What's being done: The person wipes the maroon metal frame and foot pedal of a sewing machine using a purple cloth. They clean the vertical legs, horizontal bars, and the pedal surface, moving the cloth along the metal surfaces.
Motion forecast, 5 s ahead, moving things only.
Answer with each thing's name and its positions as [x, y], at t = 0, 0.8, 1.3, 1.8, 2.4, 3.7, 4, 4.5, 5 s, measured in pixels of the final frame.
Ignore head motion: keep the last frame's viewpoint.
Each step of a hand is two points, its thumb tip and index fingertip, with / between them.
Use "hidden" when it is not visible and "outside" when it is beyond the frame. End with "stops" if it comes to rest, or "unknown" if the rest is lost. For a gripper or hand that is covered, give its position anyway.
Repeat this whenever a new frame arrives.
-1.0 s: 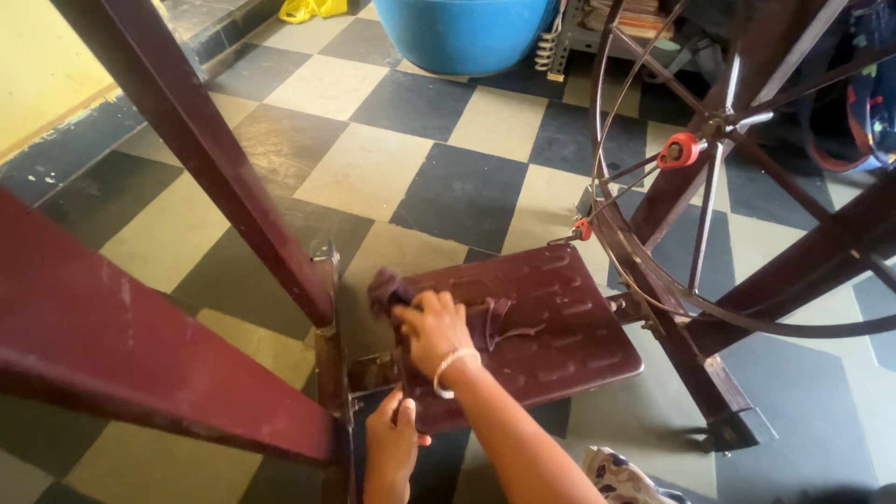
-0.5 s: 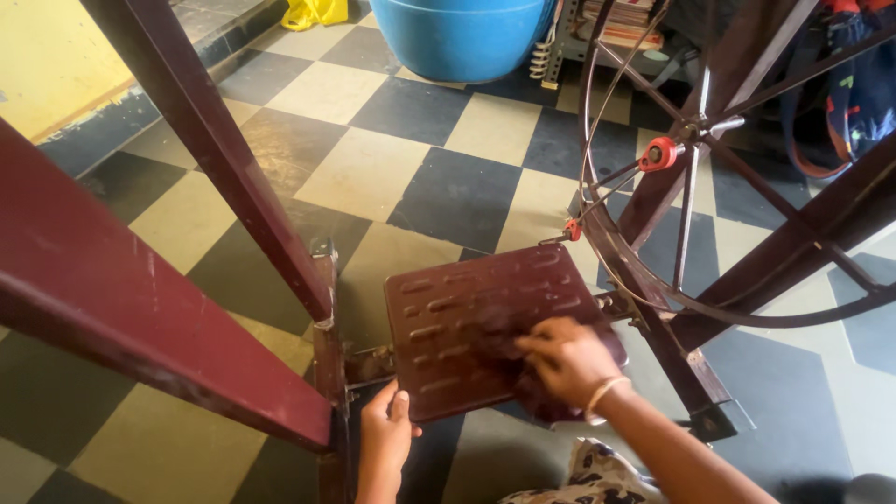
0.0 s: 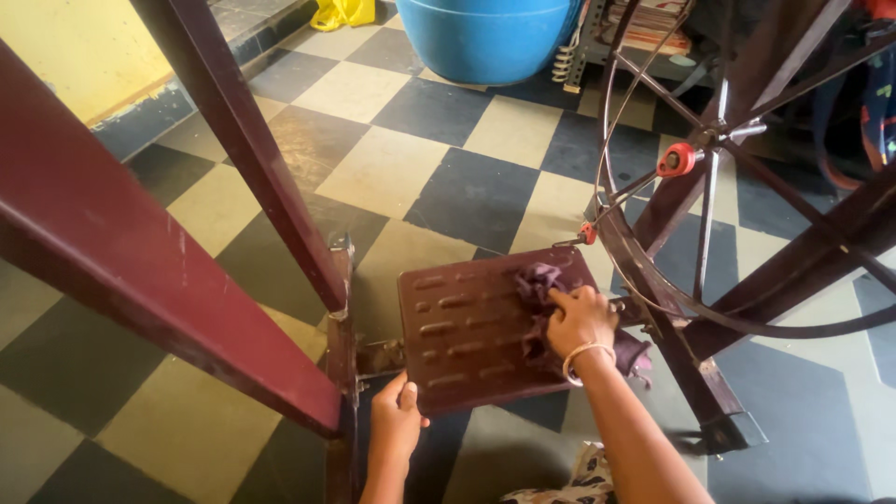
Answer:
purple cloth: [560, 316] [547, 335] [545, 395] [735, 422] [697, 444] [693, 443] [652, 333] [628, 359] [643, 353]
left hand: [411, 384]/[414, 366] [404, 386]/[405, 370] [483, 399]/[467, 349] [470, 392]/[494, 332] [463, 392]/[492, 331] [466, 392]/[495, 332] [469, 395]/[498, 332] [467, 402]/[495, 341] [483, 404]/[496, 344]
right hand: [559, 313]/[550, 294] [527, 326]/[526, 301] [545, 376]/[540, 360] [679, 417]/[733, 380] [689, 359]/[721, 366] [706, 398]/[704, 380] [637, 337]/[623, 299] [615, 280]/[614, 261] [609, 270]/[614, 246]

